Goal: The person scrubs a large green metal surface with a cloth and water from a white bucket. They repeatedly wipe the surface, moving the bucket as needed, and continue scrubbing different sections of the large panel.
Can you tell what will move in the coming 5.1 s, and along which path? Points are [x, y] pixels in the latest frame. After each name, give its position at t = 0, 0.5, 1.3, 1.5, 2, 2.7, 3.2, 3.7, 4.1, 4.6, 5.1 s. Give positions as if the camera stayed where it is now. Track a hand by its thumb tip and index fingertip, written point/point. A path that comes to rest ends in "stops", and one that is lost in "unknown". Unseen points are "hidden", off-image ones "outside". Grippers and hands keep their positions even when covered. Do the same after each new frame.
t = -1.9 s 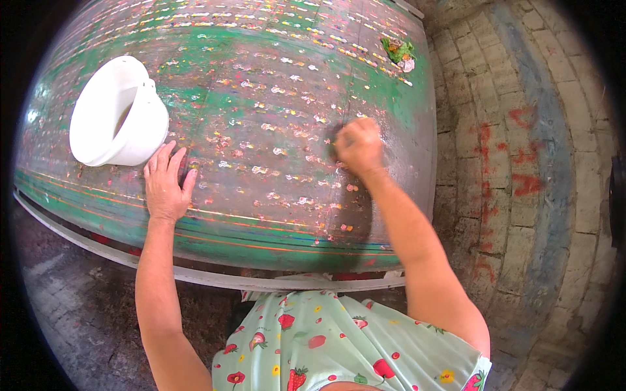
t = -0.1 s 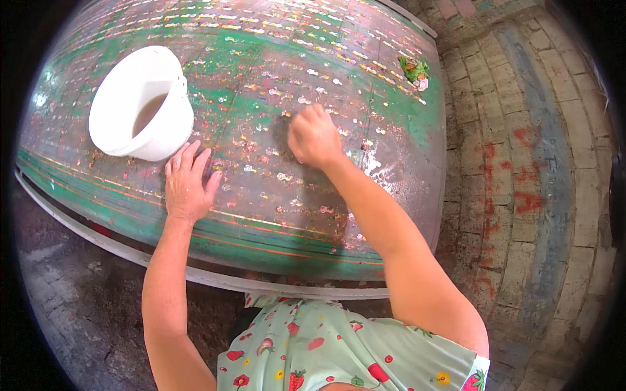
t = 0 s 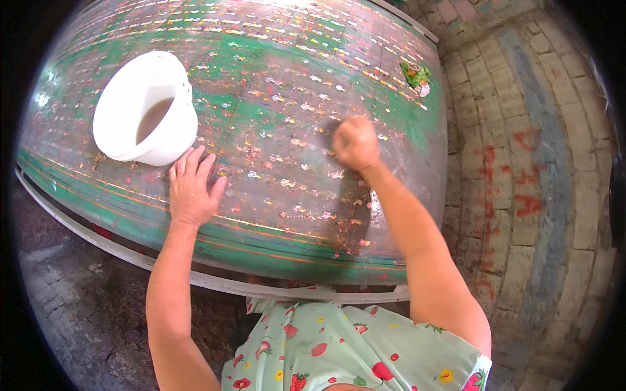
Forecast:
white plastic bucket: [146, 109] [146, 109] [146, 109] [146, 109] [146, 109] [146, 109] [146, 109] [149, 107] [191, 162] [216, 199] [238, 212]
round white scraper lid: [342, 141] [359, 126] [342, 90] [358, 70] [324, 80] [268, 102] [210, 173] [313, 213] [316, 169] [304, 201] [327, 188]
left hand: [220, 180]/[210, 155] [219, 181]/[210, 154] [217, 189]/[209, 159] [220, 188]/[210, 158] [224, 180]/[213, 154] [211, 169]/[214, 149] [150, 154]/[139, 123] [139, 136]/[132, 120] [179, 195]/[159, 174] [232, 241]/[233, 230] [249, 250]/[249, 242]
right hand: [338, 134]/[340, 133] [355, 122]/[358, 120] [337, 77]/[340, 77] [354, 63]/[359, 66] [321, 74]/[324, 74] [263, 100]/[269, 96] [205, 177]/[204, 173] [309, 223]/[310, 216] [315, 168]/[319, 161] [301, 195]/[304, 191] [323, 192]/[326, 182]

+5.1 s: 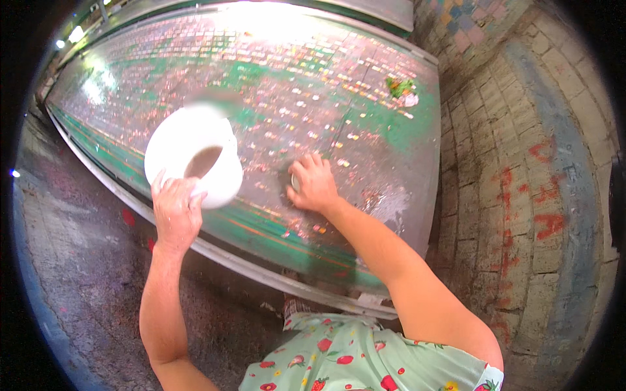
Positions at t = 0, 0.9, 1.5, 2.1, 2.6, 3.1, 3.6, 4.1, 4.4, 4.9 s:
white plastic bucket: [194, 156] [310, 193] [314, 184] [374, 105] [403, 63] [412, 63] [469, 93] [481, 74] [458, 54] [432, 46]
round white scraper lid: [296, 182] [486, 286] [490, 192] [480, 100] [445, 32] [426, 21] [379, 1] [372, 32] [353, 44] [313, 39]
left hand: [199, 192]/[197, 182] [311, 214]/[305, 200] [324, 215]/[318, 214] [375, 117]/[368, 115] [406, 78]/[408, 77] [425, 78]/[429, 76] [480, 105]/[486, 106] [479, 80]/[483, 76] [457, 58]/[460, 54] [434, 46]/[436, 43]
right hand: [293, 185]/[295, 175] [481, 284]/[483, 282] [485, 195]/[487, 189] [477, 101]/[477, 97] [444, 32]/[444, 27] [424, 21]/[424, 17] [378, 2]/outside [369, 38]/[368, 36] [349, 52]/[349, 51] [345, 63]/[343, 64]

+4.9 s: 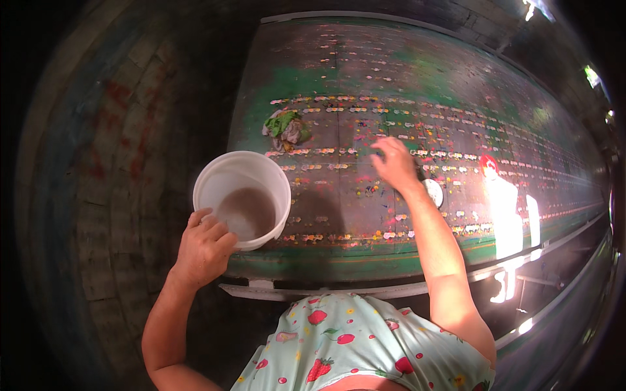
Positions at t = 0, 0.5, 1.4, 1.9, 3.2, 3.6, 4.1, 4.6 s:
white plastic bucket: [242, 200] [230, 197] [260, 185] [254, 187] [220, 216] [221, 225] [228, 220] [206, 209]
green and white cloth: [286, 129] [277, 135] [256, 198] [253, 199] [433, 152] [436, 114] [266, 162] [408, 162]
left hand: [234, 245]/[229, 244] [205, 227]/[172, 200] [231, 181]/[232, 149] [225, 180]/[227, 165] [187, 236]/[172, 219] [189, 246]/[174, 228] [197, 243]/[178, 227] [172, 234]/[152, 222]
right hand: [373, 157]/[374, 147] [275, 152]/[272, 138] [253, 200]/[251, 188] [262, 213]/[253, 199] [433, 161]/[432, 150] [430, 117]/[435, 108] [270, 180]/[260, 163] [404, 168]/[405, 155]

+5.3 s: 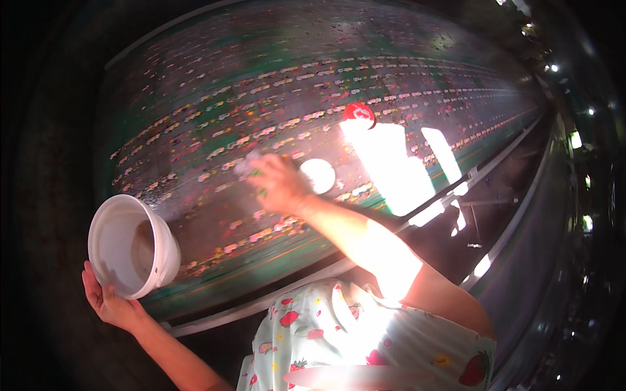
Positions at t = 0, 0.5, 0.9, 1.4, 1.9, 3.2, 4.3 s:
white plastic bucket: [133, 246] [162, 254] [161, 263] [162, 260] [166, 259] [394, 57] [404, 57]
green and white cloth: [253, 171] [426, 92] [305, 64] [314, 158] [315, 128] [455, 109] [453, 109]
round white scraper lid: [317, 176] [441, 143] [443, 146] [443, 146] [443, 146] [443, 146] [387, 153]
round red lid: [359, 116] [433, 85] [438, 87] stops
left hand: [107, 283]/[88, 271] [127, 293]/[111, 289] [127, 304]/[119, 302] [131, 304]/[122, 300] [141, 302]/[125, 299] [386, 57]/[368, 41] [265, 173]/[240, 159]
right hand: [260, 192]/[253, 181] [418, 99]/[419, 90] [296, 80]/[292, 67] [325, 180]/[312, 172] [308, 146]/[303, 136] [444, 121]/[442, 110] [392, 148]/[387, 133]

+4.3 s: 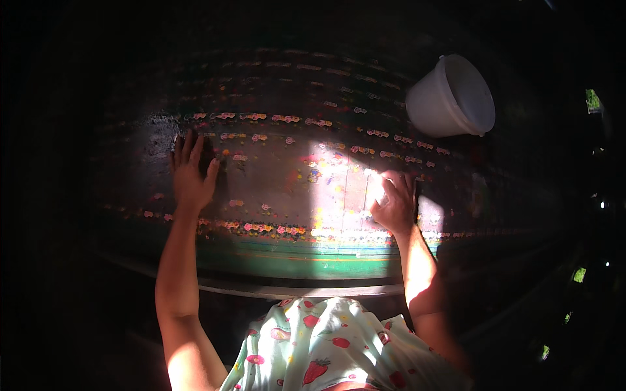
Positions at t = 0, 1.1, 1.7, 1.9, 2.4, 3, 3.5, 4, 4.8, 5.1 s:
round white scraper lid: [379, 193] [365, 58] [319, 49] [336, 76] [337, 68] [355, 56] [364, 60] [354, 74] [367, 117] [298, 117]
left hand: [214, 158]/[200, 133] [163, 174]/[144, 157] [161, 174]/[142, 158] [163, 173]/[143, 157] [164, 173]/[142, 156] [162, 174]/[142, 156] [158, 174]/[142, 157] [158, 171]/[140, 157] [222, 118]/[203, 102] [222, 116]/[203, 100]
right hand: [375, 196]/[377, 177] [359, 46]/[363, 45] [316, 41]/[322, 39] [328, 68]/[329, 67] [327, 61]/[329, 58] [346, 44]/[352, 42] [362, 50]/[366, 49] [352, 67]/[357, 65] [358, 105]/[361, 104] [297, 110]/[300, 107]

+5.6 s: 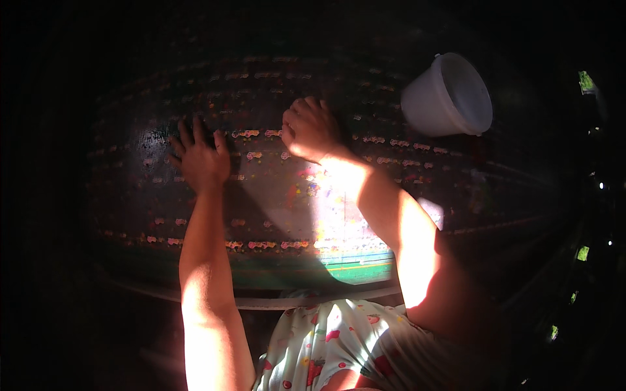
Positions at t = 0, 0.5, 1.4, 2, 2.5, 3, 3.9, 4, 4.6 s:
round white scraper lid: [291, 128] [298, 141] [322, 169] [378, 160] [384, 176] [352, 120] [246, 39] [237, 44] [265, 66]
left hand: [214, 132]/[192, 118] [215, 131]/[193, 116] [213, 128]/[192, 114] [213, 129]/[191, 114] [219, 129]/[197, 113] [190, 167]/[176, 139] [194, 177]/[178, 148] stops
right hand: [292, 128]/[295, 125] [298, 140]/[300, 137] [319, 167]/[321, 162] [369, 151]/[370, 150] [380, 169]/[383, 164] [346, 116]/[347, 114] [251, 38]/[254, 36] [241, 44]/[244, 42] [262, 62]/[263, 59]

